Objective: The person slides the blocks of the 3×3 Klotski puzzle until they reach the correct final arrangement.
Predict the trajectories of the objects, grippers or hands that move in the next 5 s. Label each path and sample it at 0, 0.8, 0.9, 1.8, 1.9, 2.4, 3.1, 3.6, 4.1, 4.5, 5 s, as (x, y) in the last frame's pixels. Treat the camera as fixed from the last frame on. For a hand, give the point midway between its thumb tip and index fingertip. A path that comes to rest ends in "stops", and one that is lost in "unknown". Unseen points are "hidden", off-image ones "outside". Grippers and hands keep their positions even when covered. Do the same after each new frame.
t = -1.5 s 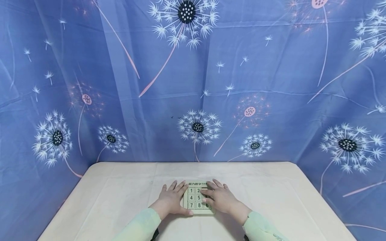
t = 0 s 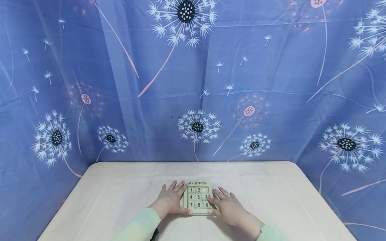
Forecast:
right hand: (209, 205) (205, 197) (204, 197) (205, 197) (207, 198) (209, 206) unknown

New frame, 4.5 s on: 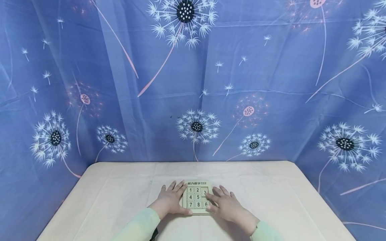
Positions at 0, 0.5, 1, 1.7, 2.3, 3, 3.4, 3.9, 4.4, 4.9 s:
right hand: (208, 201) (208, 198) (208, 197) (208, 197) (211, 200) (211, 213) (210, 217) (210, 215) (210, 214) (209, 212)

